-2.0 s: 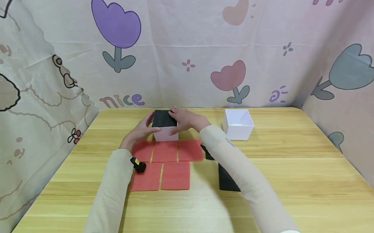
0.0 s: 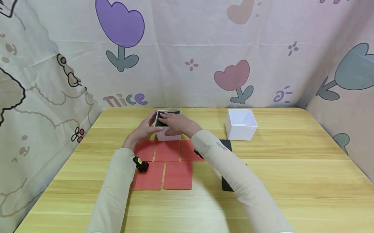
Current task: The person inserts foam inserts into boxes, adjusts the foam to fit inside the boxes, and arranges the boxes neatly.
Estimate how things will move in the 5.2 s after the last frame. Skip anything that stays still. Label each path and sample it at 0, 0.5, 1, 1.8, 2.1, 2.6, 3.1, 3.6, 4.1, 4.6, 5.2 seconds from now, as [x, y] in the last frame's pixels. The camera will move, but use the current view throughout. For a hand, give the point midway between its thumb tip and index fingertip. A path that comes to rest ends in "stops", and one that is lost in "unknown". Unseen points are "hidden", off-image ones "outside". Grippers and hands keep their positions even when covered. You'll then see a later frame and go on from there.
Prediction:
black foam square: [226, 184] [226, 184] [226, 184] [226, 184] [226, 184] [226, 184] [237, 174] [231, 164] [216, 141] [190, 125] [172, 118]
right hand: [157, 127] [162, 129] [185, 130] [231, 167] [236, 176] [237, 178] [236, 178] [230, 167] [214, 142] [190, 125] [172, 117]

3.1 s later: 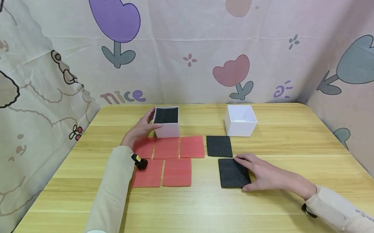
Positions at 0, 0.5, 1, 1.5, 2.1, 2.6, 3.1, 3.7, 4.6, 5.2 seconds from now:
black foam square: [234, 173] [228, 162] [213, 138] [187, 121] [170, 115] [165, 115] stops
right hand: [235, 174] [229, 163] [213, 139] [188, 121] [170, 114] [164, 115] [166, 116] [166, 116] [155, 128] [157, 123]

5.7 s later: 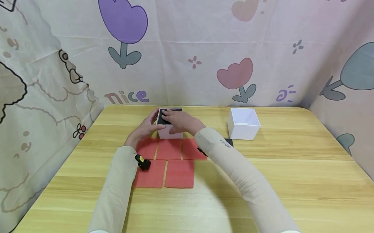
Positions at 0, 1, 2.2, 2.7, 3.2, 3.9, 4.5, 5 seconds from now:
black foam square: [229, 142] [229, 142] [224, 151] [226, 153] [225, 152] [207, 140] [187, 122] [174, 116]
right hand: [160, 125] [204, 126] [223, 154] [225, 154] [225, 152] [207, 139] [187, 121] [173, 115]

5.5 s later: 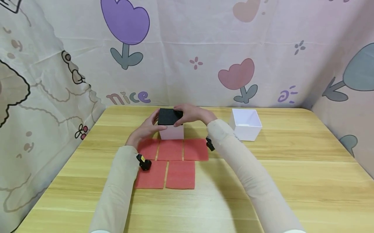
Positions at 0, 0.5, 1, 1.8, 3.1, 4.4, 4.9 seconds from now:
right hand: [169, 117] [168, 121] [161, 132] [159, 124] [173, 122] [251, 113] [250, 117]

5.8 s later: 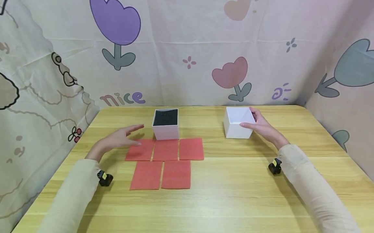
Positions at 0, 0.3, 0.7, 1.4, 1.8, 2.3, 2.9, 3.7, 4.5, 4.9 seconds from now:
red foam square: [140, 150] [140, 150] [140, 150] [136, 146] [131, 130] [164, 115] [201, 104] [238, 111] [243, 115] [242, 115]
left hand: [137, 134] [132, 148] [130, 151] [126, 148] [121, 134] [153, 118] [193, 107] [232, 112] [235, 116] [235, 117]

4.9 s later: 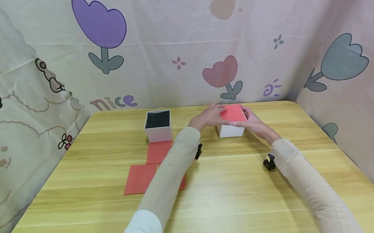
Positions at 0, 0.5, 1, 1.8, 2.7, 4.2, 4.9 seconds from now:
left hand: [227, 116] [234, 116] [242, 118] [225, 116] [239, 123] [181, 129] [139, 168]

